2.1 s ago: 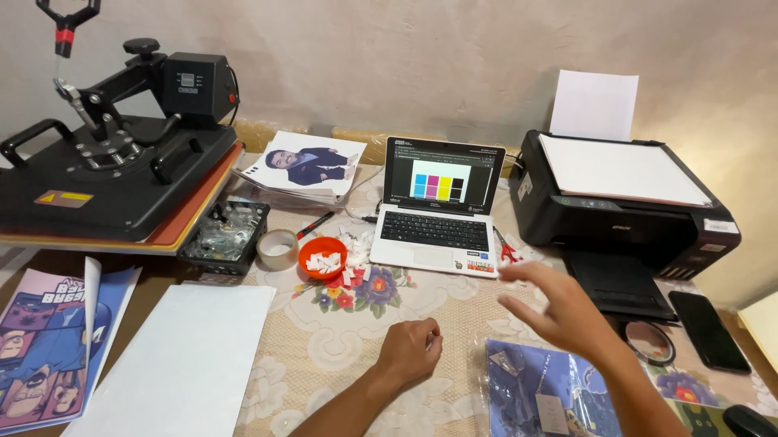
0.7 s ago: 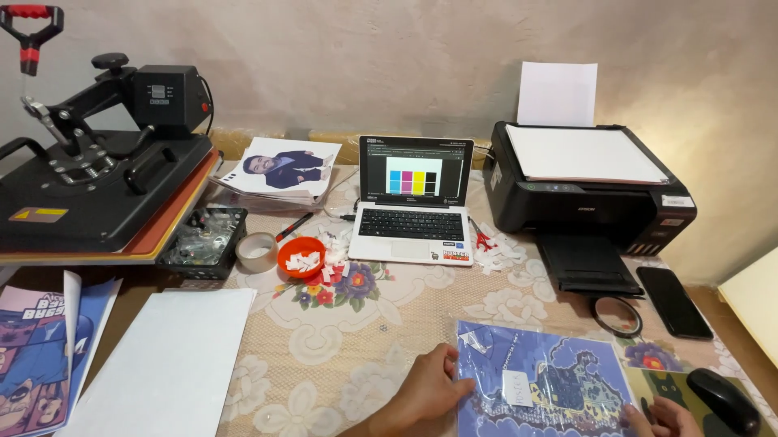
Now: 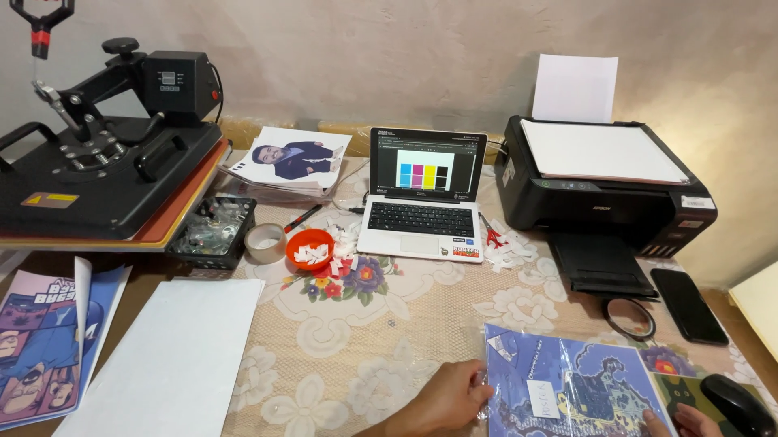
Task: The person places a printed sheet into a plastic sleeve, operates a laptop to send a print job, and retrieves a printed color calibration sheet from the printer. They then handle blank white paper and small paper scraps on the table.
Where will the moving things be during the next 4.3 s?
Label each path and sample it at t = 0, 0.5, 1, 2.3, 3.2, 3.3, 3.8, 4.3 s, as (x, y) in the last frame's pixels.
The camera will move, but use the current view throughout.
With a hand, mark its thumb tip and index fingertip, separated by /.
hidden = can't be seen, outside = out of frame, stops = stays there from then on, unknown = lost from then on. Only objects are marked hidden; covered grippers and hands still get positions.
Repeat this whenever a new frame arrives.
blue printed sheet in clear plastic sleeve: (571, 388) (566, 384) (507, 357) (567, 382) stops
blank white paper sheet: (173, 358) (173, 358) (173, 358) (183, 355) (419, 341) (421, 343) (442, 339) (476, 340)
left hand: (490, 387)/(487, 371) (464, 389)/(455, 368) outside/(211, 395) (227, 436)/(230, 414) (361, 360)/(345, 338) (366, 351)/(355, 332) (389, 339)/(387, 328) unknown

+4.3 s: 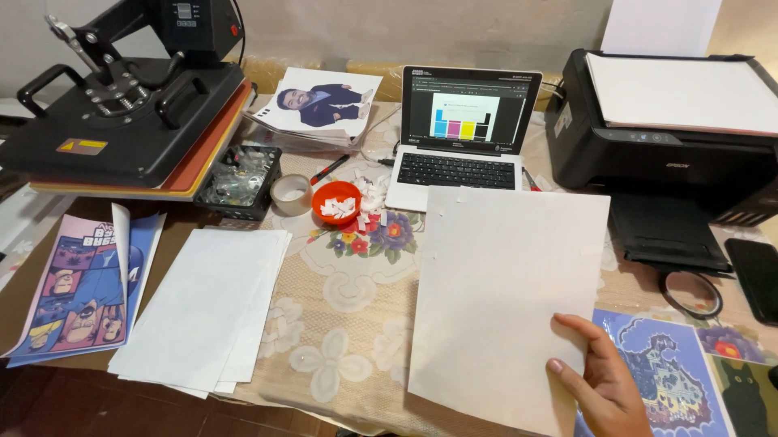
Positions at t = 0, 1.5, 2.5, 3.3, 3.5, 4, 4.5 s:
blank white paper sheet: (508, 306) (428, 293) (423, 285) (446, 303) (414, 286) (427, 331) (424, 333)
small white strip of tape: hidden hidden hidden hidden (518, 318) (534, 328) (529, 338)
right hand: (557, 362)/(557, 319) (493, 325)/(496, 330) (490, 323)/(477, 318) (474, 334)/(463, 313) (528, 327)/(532, 321) (548, 332)/(548, 324) (541, 340)/(540, 329)

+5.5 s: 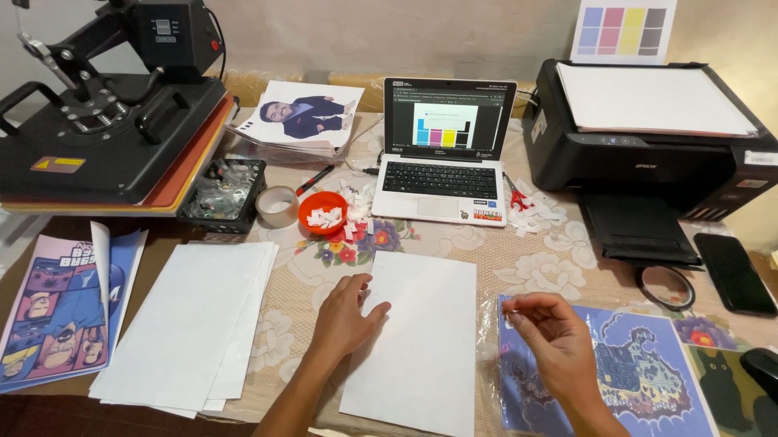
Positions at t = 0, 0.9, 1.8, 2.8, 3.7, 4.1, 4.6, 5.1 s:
small white strip of tape: (507, 316) (495, 316) (494, 330) (457, 307) (463, 309) (465, 311) (466, 311) (474, 321)
left hand: (386, 306)/(371, 281) (346, 227)/(353, 227) (353, 200)/(361, 196) (449, 315)/(432, 301) (455, 319)/(437, 309) (456, 320)/(437, 309) (457, 321)/(440, 311) (459, 323)/(446, 309)
right hand: (513, 320)/(515, 305) (499, 329)/(497, 325) (495, 329)/(501, 323) (461, 321)/(482, 305) (467, 323)/(490, 308) (466, 324)/(488, 309) (468, 324)/(491, 309) (469, 327)/(499, 308)

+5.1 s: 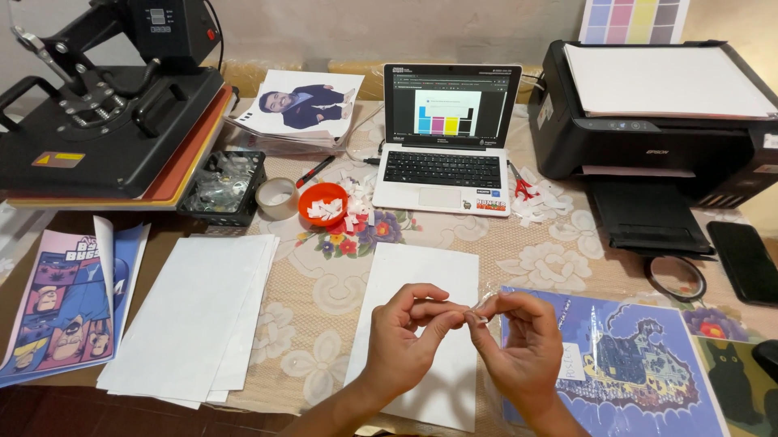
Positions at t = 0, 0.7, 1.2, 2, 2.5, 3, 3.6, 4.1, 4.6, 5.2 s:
small white strip of tape: (475, 314) (476, 311) (469, 309) (467, 314) (469, 316) (472, 316) (475, 331) (477, 330) (476, 332) (471, 332)
left hand: (460, 316)/(447, 302) (460, 316)/(446, 298) (461, 318)/(436, 300) (461, 323)/(431, 307) (460, 324)/(437, 305) (469, 323)/(463, 314) (474, 336)/(471, 337) (472, 331)/(467, 335) (472, 335)/(467, 341) (460, 330)/(455, 337)
right hand: (471, 320)/(501, 301) (472, 324)/(502, 303) (467, 321)/(490, 306) (481, 317)/(506, 307) (487, 315)/(509, 306) (485, 320)/(504, 306) (481, 334)/(501, 312) (498, 332)/(511, 323) (484, 336)/(513, 311) (488, 341)/(512, 329)

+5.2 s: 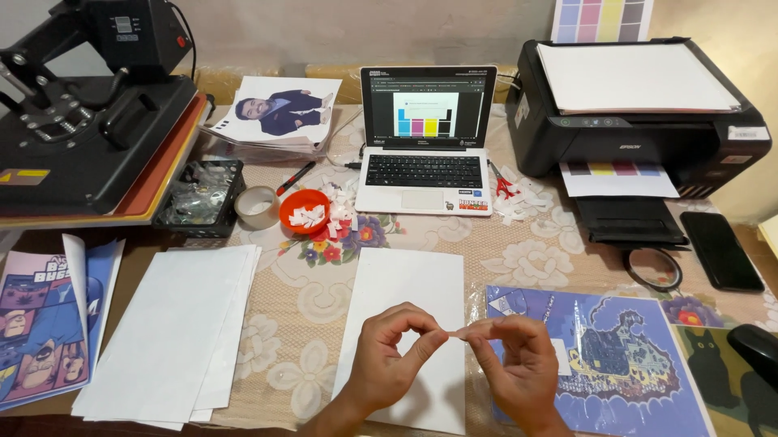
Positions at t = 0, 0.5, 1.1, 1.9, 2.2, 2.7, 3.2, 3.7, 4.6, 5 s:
small white strip of tape: (456, 334) (451, 336) (346, 231) (417, 295) (450, 325) (462, 350) (460, 356) (458, 363) (470, 369) (478, 366)
left hand: (445, 332)/(440, 340) (440, 339)/(438, 337) (332, 236)/(332, 229) (301, 198)/(306, 195) (436, 316)/(448, 312) (461, 349)/(460, 343) (467, 376)/(464, 369) (456, 359)/(452, 373) (457, 352)/(460, 363) (463, 367)/(466, 373)
right hand: (473, 341)/(496, 328) (472, 342)/(492, 328) (471, 345)/(481, 330) (482, 355)/(489, 341) (449, 360)/(458, 329) (459, 359)/(456, 360) (459, 373)/(451, 371) (455, 369)/(456, 374) (472, 373)/(475, 372) (475, 374)/(487, 369)

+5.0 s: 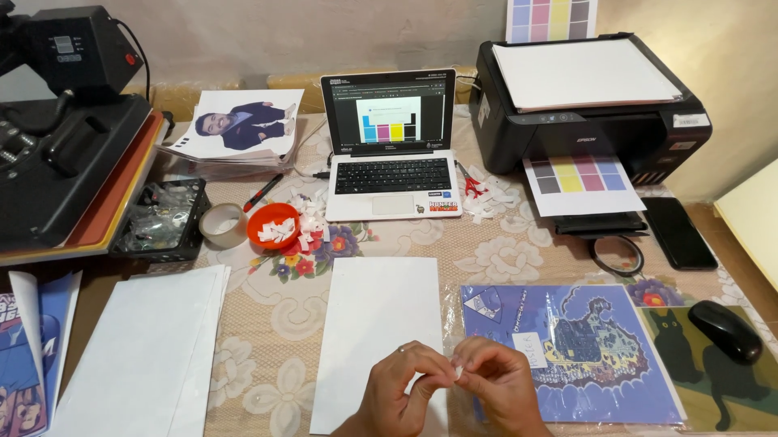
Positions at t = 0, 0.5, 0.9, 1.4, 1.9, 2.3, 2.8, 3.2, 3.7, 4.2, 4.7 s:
small white strip of tape: (458, 370) (465, 373) (460, 370) (463, 370) (461, 379) (460, 377) (457, 379) (457, 386) (465, 386) (448, 368) (434, 360)
color calibration sheet: (582, 183) (582, 183) (582, 183) (582, 183) (582, 183) (582, 183) (582, 183) (582, 183) (582, 183) (582, 183) (603, 214)
left hand: (441, 374)/(446, 379) (451, 376)/(453, 379) (460, 371)/(454, 375) (464, 380)/(459, 375) (451, 374)/(452, 383) (453, 374)/(447, 386) (448, 374)/(444, 384) (448, 381)/(443, 391) (461, 387)/(456, 382) (439, 365)/(442, 365) (419, 351)/(428, 349)
right hand: (457, 377)/(468, 372) (459, 379)/(453, 365) (465, 374)/(463, 367) (470, 371)/(468, 369) (464, 383)/(469, 363) (462, 385)/(463, 371) (459, 382)/(467, 383) (459, 392)/(466, 395) (473, 389)/(474, 391) (552, 298)/(585, 259) (581, 278)/(594, 266)

